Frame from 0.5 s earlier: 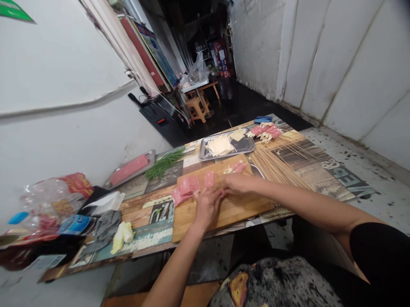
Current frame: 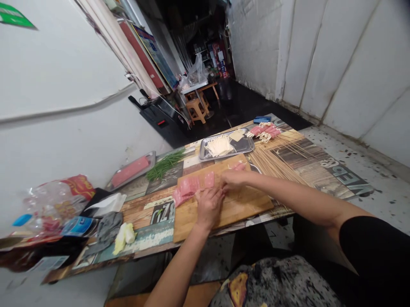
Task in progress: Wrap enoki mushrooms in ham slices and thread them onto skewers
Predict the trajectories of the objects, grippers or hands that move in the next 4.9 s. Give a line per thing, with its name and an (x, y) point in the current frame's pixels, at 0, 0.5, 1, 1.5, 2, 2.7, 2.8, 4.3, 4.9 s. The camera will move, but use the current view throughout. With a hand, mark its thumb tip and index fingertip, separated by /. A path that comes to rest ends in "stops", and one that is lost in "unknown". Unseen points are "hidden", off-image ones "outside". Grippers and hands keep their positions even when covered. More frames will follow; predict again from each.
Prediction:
bamboo skewer with ham and enoki rolls: (238, 167) (238, 167) (238, 167) (238, 183) (238, 203) (233, 201) (233, 201) (228, 191) (228, 192)
right hand: (221, 190)/(223, 192) (264, 166)/(267, 168) (257, 170)/(261, 171) unknown

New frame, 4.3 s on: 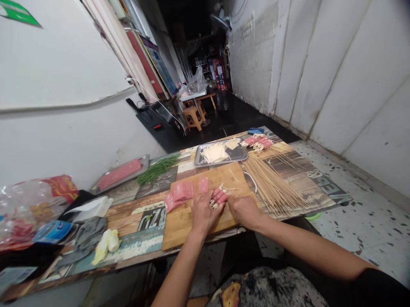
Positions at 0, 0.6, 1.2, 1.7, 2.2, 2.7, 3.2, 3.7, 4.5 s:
right hand: (233, 205)/(232, 207) (267, 176)/(267, 178) (258, 233)/(249, 225) (261, 239)/(253, 230) (261, 235)/(253, 228) (259, 231)/(251, 225) (258, 231)/(248, 223) (259, 233)/(245, 220) (249, 227)/(240, 218)

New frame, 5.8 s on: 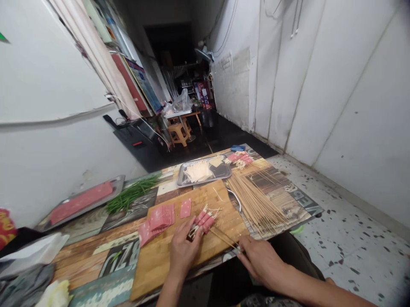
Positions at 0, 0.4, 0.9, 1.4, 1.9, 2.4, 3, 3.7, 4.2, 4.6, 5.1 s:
ham-wrapped enoki roll: (201, 217) (204, 213) (238, 156) (229, 157) hidden hidden hidden hidden hidden hidden hidden
bamboo skewer with ham and enoki rolls: (207, 222) (210, 216) (245, 159) (237, 158) (232, 157) stops
bamboo skewer: (223, 240) (225, 230) hidden hidden hidden hidden hidden hidden hidden hidden hidden
left hand: (200, 227)/(197, 218) (194, 226)/(189, 217) (195, 227)/(195, 219) (198, 228)/(199, 222) (198, 231)/(203, 225) (199, 230)/(204, 228) (199, 228)/(204, 228) (199, 230)/(204, 225) (200, 179)/(203, 176) (207, 179)/(207, 176) (206, 164)/(205, 152)
right hand: (242, 253)/(241, 251) (245, 234)/(241, 236) (247, 173)/(244, 169) (236, 166)/(236, 165) (202, 170)/(206, 171) (195, 181)/(196, 177) (206, 170)/(206, 171) (208, 172)/(207, 172) unknown

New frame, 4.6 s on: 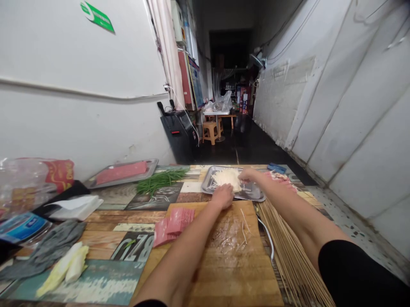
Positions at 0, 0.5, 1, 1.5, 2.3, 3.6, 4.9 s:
pink ham slice: (206, 222) (206, 222) (206, 222) (206, 222) (207, 220) (213, 270) (212, 247)
small bunch of enoki mushrooms: (238, 180) (247, 177) (235, 203) (235, 211) (174, 224) (209, 245) (215, 260)
left hand: (234, 194)/(234, 190) (242, 180)/(245, 166) (240, 206)/(238, 213) (243, 213)/(241, 222) (172, 233)/(168, 245) (208, 251)/(215, 236) (214, 265)/(219, 261)
right hand: (239, 184)/(239, 183) (252, 181)/(254, 181) (238, 207)/(242, 207) (243, 214)/(249, 219) (208, 232)/(203, 237) (208, 251)/(209, 251) (220, 267)/(220, 265)

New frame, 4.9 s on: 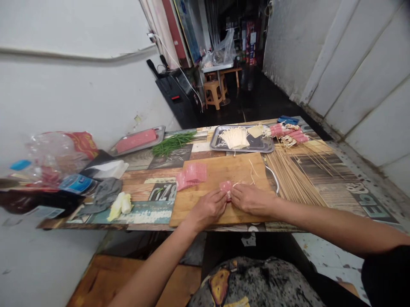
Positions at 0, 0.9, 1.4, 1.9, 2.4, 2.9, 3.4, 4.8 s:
left hand: (228, 200)/(232, 198) (229, 197)/(232, 196) (228, 195)/(230, 194) (225, 193)/(227, 191) (226, 199)/(231, 192) (227, 196)/(232, 193) (226, 195)/(230, 190) (226, 192)/(228, 187)
right hand: (233, 201)/(233, 200) (229, 196)/(228, 200) (228, 195)/(226, 195) (225, 192)/(224, 197) (229, 194)/(230, 197) (229, 195)/(224, 193) unknown

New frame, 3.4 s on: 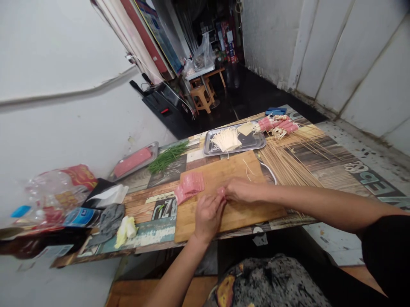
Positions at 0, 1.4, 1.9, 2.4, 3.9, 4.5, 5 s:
left hand: (224, 201)/(227, 194) (224, 197)/(225, 191) (225, 194)/(228, 199) (223, 195)/(224, 191) (223, 192)/(225, 194) stops

